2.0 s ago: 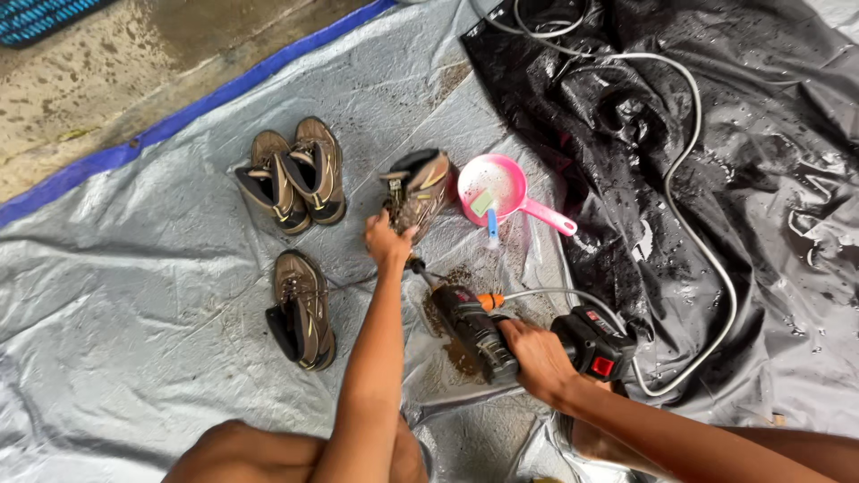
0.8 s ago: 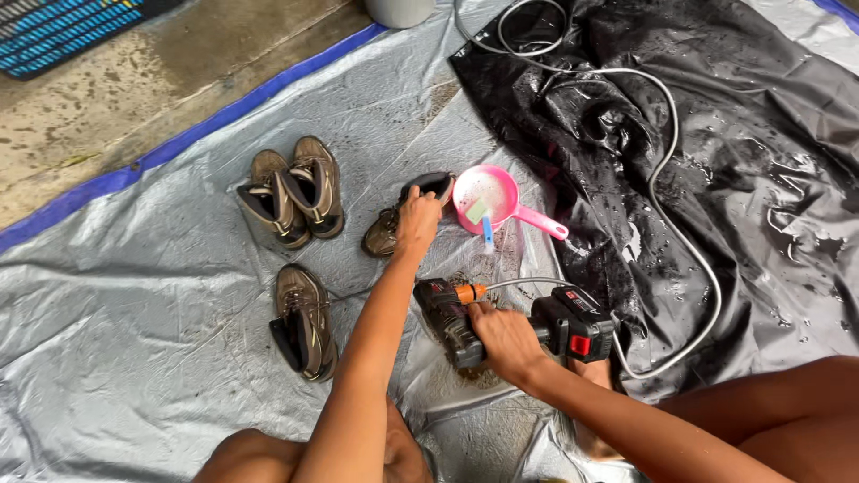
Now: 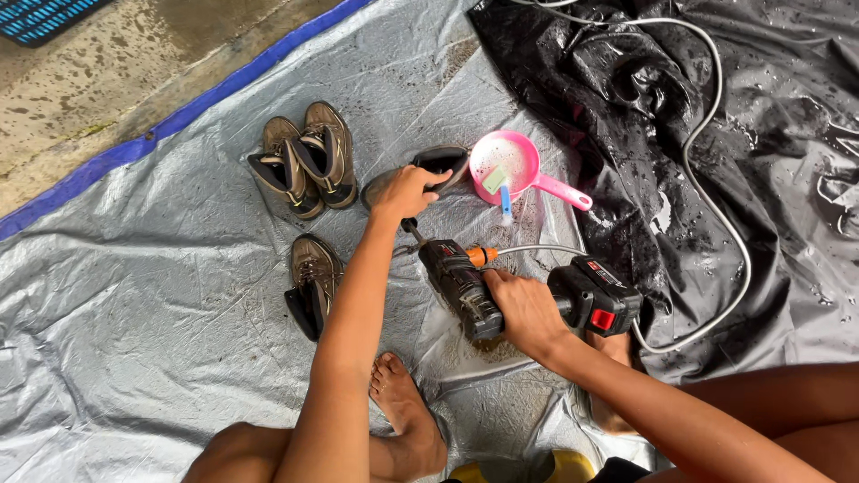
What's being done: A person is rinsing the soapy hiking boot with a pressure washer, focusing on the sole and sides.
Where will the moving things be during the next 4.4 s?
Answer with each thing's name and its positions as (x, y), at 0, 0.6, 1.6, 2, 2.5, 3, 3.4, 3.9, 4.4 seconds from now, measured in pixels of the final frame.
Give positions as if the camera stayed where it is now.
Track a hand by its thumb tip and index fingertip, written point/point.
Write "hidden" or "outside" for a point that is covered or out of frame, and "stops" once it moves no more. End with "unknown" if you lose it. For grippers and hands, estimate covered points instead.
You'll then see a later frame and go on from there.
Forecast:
black cordless pressure washer: (466, 290) (478, 289) (478, 297) (476, 297) (484, 286) (502, 275) (495, 285) (500, 277) (474, 305)
right hand: (507, 307)/(491, 289) (521, 313)/(505, 290) (520, 317)/(505, 298) (517, 320)/(503, 299) (527, 311)/(511, 289) (543, 304)/(529, 282) (539, 313)/(524, 290) (541, 308)/(530, 286) (515, 331)/(501, 305)

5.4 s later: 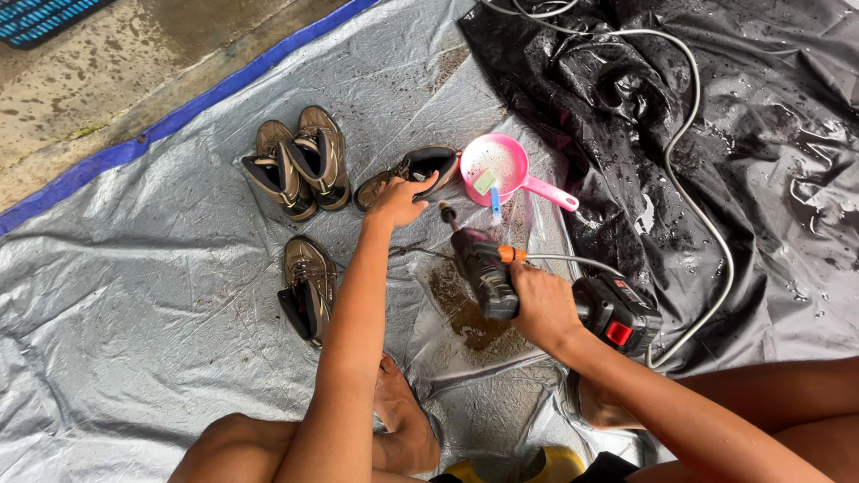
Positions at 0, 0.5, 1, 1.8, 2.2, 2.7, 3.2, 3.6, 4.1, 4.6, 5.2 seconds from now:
black cordless pressure washer: (487, 274) (460, 300) (484, 275) (463, 300) (467, 290) (499, 266) (464, 307) (478, 295) (495, 275) (458, 309) (499, 273)
right hand: (524, 307)/(516, 282) (495, 327)/(485, 302) (518, 301)/(509, 279) (504, 321)/(489, 301) (506, 307)/(493, 290) (543, 286)/(528, 270) (499, 311)/(488, 305) (514, 302)/(504, 294) (539, 292)/(525, 278) (498, 317)/(485, 309) (541, 290)/(527, 278)

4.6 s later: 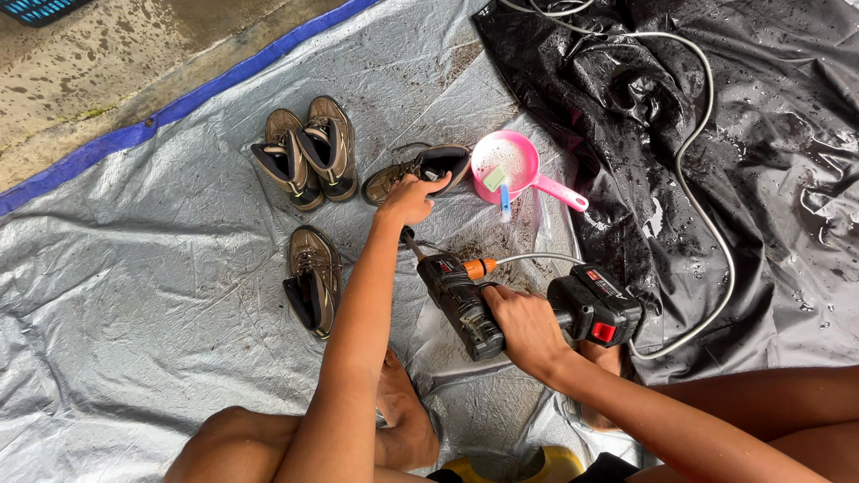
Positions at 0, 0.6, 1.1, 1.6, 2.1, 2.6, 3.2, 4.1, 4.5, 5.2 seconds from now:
black cordless pressure washer: (466, 306) (507, 271) (479, 294) (469, 295) (498, 272) (470, 297) (506, 269) (496, 278) stops
left hand: (434, 200)/(451, 177) (430, 201)/(448, 180) (428, 201)/(450, 177) (427, 202)/(448, 177) (423, 214)/(451, 171) (417, 214)/(447, 169) (419, 204)/(450, 175) (419, 206)/(451, 181) (414, 210)/(449, 179) (402, 206)/(442, 183)
right hand: (505, 315)/(493, 307) (549, 290)/(536, 278) (517, 303)/(504, 295) (504, 302)/(496, 297) (539, 289)/(527, 278) (506, 306)/(494, 297) (550, 290)/(535, 274) (537, 292)/(523, 281) (542, 294)/(531, 282) (540, 291)/(532, 284)

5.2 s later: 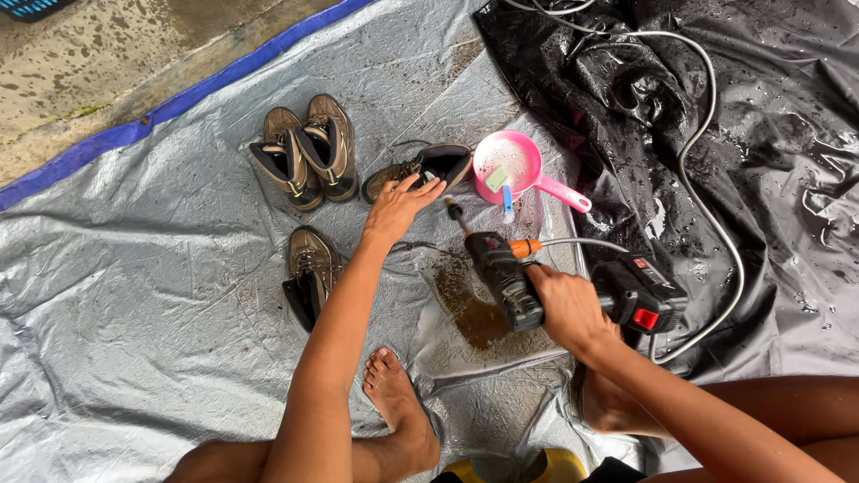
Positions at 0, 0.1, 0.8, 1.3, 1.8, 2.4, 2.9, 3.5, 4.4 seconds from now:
black cordless pressure washer: (506, 280) (516, 274) (484, 302) (506, 269) (480, 282) (514, 275) (486, 286) (502, 270) (512, 265)
right hand: (543, 293)/(535, 286) (557, 291)/(544, 282) (520, 308)/(510, 303) (544, 281)/(534, 274) (515, 289)/(503, 282) (555, 289)/(540, 278) (522, 294)/(515, 290) (540, 284)/(527, 273) (550, 282)/(537, 270)

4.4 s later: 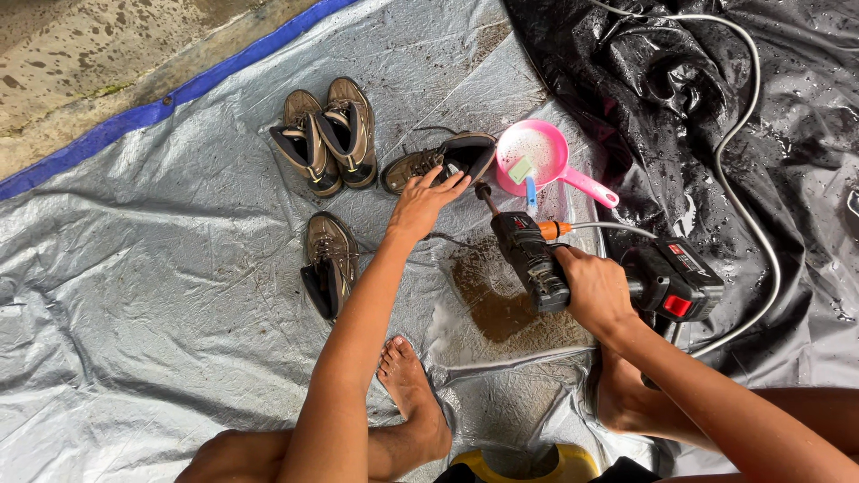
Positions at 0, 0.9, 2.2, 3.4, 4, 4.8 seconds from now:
brown hiking boot: (439, 164) (439, 163) (463, 175) (456, 157) stops
black cordless pressure washer: (533, 262) (526, 264) (520, 284) (508, 283) (527, 266) (530, 260)
left hand: (425, 203)/(469, 179) (426, 209)/(468, 178) (460, 172)/(453, 181) (433, 202)/(434, 187) (434, 201)/(435, 188) (442, 195)/(456, 168)
right hand: (572, 281)/(559, 268) (570, 286)/(555, 272) (568, 308)/(550, 287) (549, 303)/(534, 286) (570, 284)/(556, 271) (572, 281)/(558, 266)

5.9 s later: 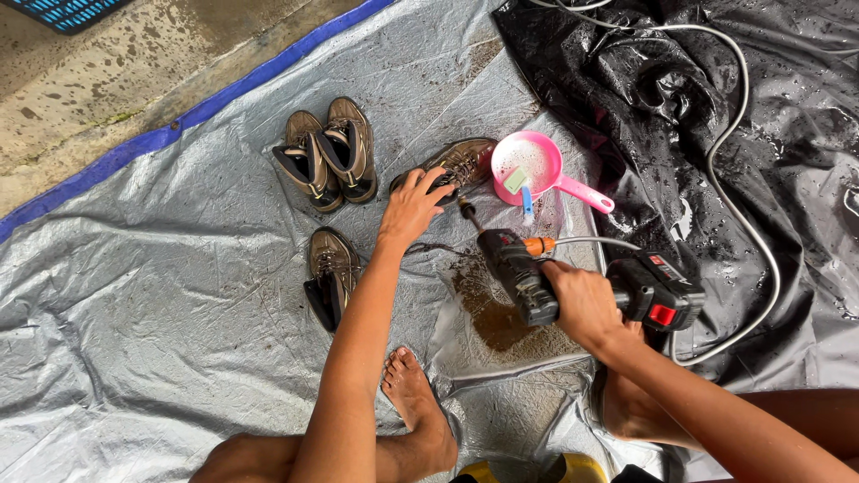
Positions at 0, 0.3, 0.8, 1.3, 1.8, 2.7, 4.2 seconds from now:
black cordless pressure washer: (521, 276) (512, 282) (516, 280) (523, 269) (514, 282) (507, 294) (531, 272)
right hand: (563, 295)/(549, 283) (551, 300)/(539, 287) (560, 298)/(544, 286) (565, 292)/(550, 277) (557, 302)/(540, 286) (551, 312)/(536, 300) (570, 303)/(558, 282)

